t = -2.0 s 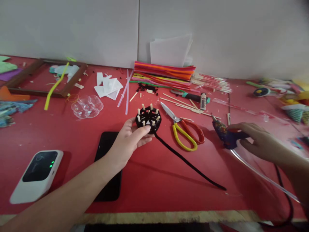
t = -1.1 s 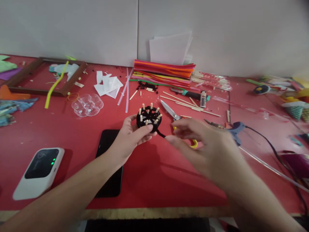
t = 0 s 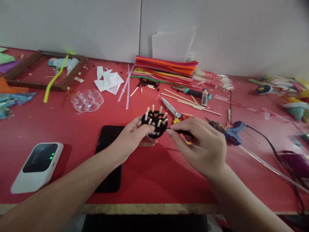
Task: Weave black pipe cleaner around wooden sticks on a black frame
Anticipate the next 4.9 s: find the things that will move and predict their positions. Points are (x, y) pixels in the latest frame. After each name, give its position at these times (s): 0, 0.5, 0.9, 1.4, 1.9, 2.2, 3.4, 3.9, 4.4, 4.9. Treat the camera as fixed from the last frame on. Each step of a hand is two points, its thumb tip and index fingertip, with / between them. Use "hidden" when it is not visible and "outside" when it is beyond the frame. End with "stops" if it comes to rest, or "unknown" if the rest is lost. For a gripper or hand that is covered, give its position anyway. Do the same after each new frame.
round black frame with wooden sticks: (154, 123) (150, 115) (151, 116) (153, 118) (150, 117) (149, 116) (156, 124) (154, 129) (156, 127) hidden
black pipe cleaner: (182, 133) (180, 127) (168, 130) (167, 131) (165, 129) (164, 130) (175, 124) (172, 124) (184, 129) (180, 135)
left hand: (156, 127)/(153, 123) (155, 125)/(145, 106) (154, 132)/(145, 100) (157, 135)/(147, 100) (159, 135)/(145, 109) (160, 132)/(140, 110) (161, 132)/(152, 110) (162, 136)/(155, 113) (160, 139)/(157, 111) unknown
right hand: (173, 129)/(169, 133) (176, 125)/(170, 125) (171, 132)/(173, 140) (169, 133)/(168, 139) (169, 136)/(164, 136) (167, 138)/(162, 135) (176, 129)/(176, 131) (176, 132)/(174, 130) (176, 128)/(174, 126) (169, 132)/(168, 130)

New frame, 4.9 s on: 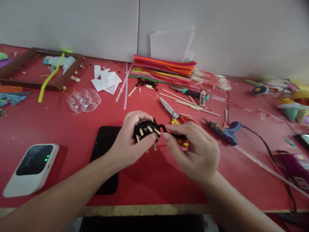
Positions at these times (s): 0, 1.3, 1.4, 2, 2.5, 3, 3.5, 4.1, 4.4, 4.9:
round black frame with wooden sticks: hidden (151, 123) (151, 123) (149, 123) (150, 124) (149, 124) (146, 123) (145, 124) (145, 124) (143, 122)
black pipe cleaner: (177, 136) (178, 139) (177, 138) (173, 138) (178, 140) (180, 136) (178, 142) (178, 143) (160, 137) (160, 139)
right hand: (167, 133)/(165, 131) (164, 135)/(165, 139) (163, 136)/(166, 139) (164, 138)/(161, 135) (167, 134)/(165, 137) (171, 130)/(166, 135) (167, 136)/(163, 140) (165, 137)/(166, 144) (164, 138)/(168, 145) (161, 143)/(159, 147)

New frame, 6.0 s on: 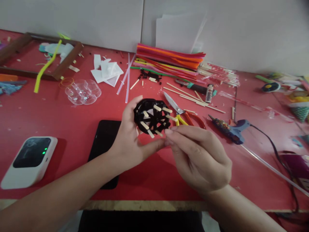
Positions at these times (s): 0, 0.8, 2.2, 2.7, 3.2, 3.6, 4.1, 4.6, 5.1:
round black frame with wooden sticks: (151, 117) (156, 120) (157, 124) (158, 134) (155, 135) stops
black pipe cleaner: (165, 134) (172, 128) (218, 138) (214, 123) (208, 121) (206, 121) (167, 139) (169, 143) (168, 144)
left hand: (169, 142)/(147, 99) (157, 119)/(145, 108) (151, 111)/(151, 107) (163, 130)/(158, 117) (170, 153)/(161, 123) (171, 150)/(160, 119) (171, 152)/(158, 119) (171, 156)/(158, 120) (172, 158)/(159, 124)
right hand: (173, 138)/(166, 133) (174, 135)/(169, 132) (176, 134)/(166, 134) (172, 136)/(163, 140) (173, 148)/(163, 149) (170, 143)/(165, 143) (172, 139)/(167, 138) (171, 140)/(164, 140) (171, 142)/(165, 143)

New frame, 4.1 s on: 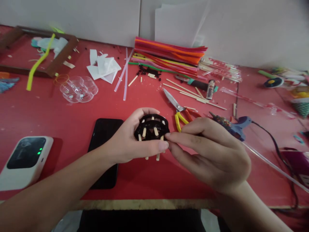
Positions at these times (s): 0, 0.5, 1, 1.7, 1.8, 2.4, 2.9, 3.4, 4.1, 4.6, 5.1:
round black frame with wooden sticks: (152, 131) (151, 131) (152, 133) (153, 137) (152, 138) (153, 141) (155, 152) (155, 139) (160, 117) (161, 120) (158, 121)
black pipe cleaner: (167, 137) (168, 142) (167, 143) (203, 123) (203, 124) (202, 124) (201, 124) (200, 129) (200, 135) (192, 126) (194, 126)
left hand: (171, 151)/(158, 116) (170, 156)/(157, 118) (171, 158)/(159, 122) (173, 163)/(160, 125) (173, 163)/(160, 127) (172, 165)/(162, 132) (168, 184)/(167, 144) (147, 100)/(159, 119) (169, 136)/(157, 112) (170, 158)/(157, 102) (171, 159)/(157, 101)
right hand: (171, 138)/(166, 137) (170, 138)/(164, 139) (170, 140)/(165, 142) (173, 144)/(165, 146) (173, 145)/(166, 145) (179, 147)/(168, 151) (172, 156)/(167, 165) (176, 136)/(172, 138) (176, 132)/(177, 123) (172, 137)/(167, 139) (168, 147)/(165, 144)

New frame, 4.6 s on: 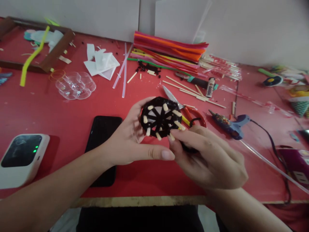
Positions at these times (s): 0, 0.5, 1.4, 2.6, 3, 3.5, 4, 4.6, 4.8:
round black frame with wooden sticks: (161, 117) (158, 119) (155, 119) (153, 117) (152, 116) (156, 117) (159, 116) (157, 122) (158, 123)
black pipe cleaner: (192, 124) (195, 124) (194, 123) (196, 124) (193, 125) (181, 132) (177, 125) (181, 134) (182, 133)
left hand: (170, 156)/(156, 100) (170, 158)/(157, 98) (169, 150)/(155, 100) (170, 138)/(144, 96) (171, 131)/(147, 97) (163, 131)/(155, 110) (159, 127)/(155, 103) (166, 121)/(158, 120) (164, 116)/(156, 123)
right hand: (172, 136)/(166, 137) (168, 145)/(165, 142) (167, 142)/(162, 141) (170, 144)/(169, 139) (167, 144)/(169, 143) (175, 130)/(176, 128) (176, 131)/(170, 128) (170, 130)/(164, 131) (169, 128)/(167, 130)

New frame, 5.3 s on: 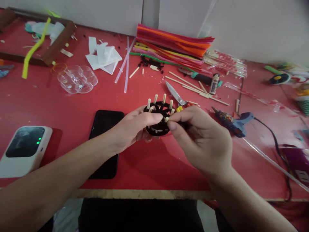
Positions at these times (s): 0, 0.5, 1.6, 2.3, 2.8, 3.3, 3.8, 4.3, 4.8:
round black frame with wooden sticks: (159, 118) (159, 116) (155, 114) stops
black pipe cleaner: (184, 125) hidden (175, 128) (176, 127) (177, 126) (178, 126) (175, 125) stops
left hand: (168, 116)/(161, 117) (157, 106)/(158, 114) (152, 114)/(156, 114) (154, 119)/(153, 121) (152, 117)/(153, 120) (153, 117)/(163, 113) (152, 117)/(158, 116) (153, 118)/(162, 111) (150, 115)/(153, 116)
right hand: (172, 122)/(168, 122) (173, 115)/(171, 116) (165, 121)/(160, 123) (164, 121)/(160, 123) (165, 120)/(161, 122) stops

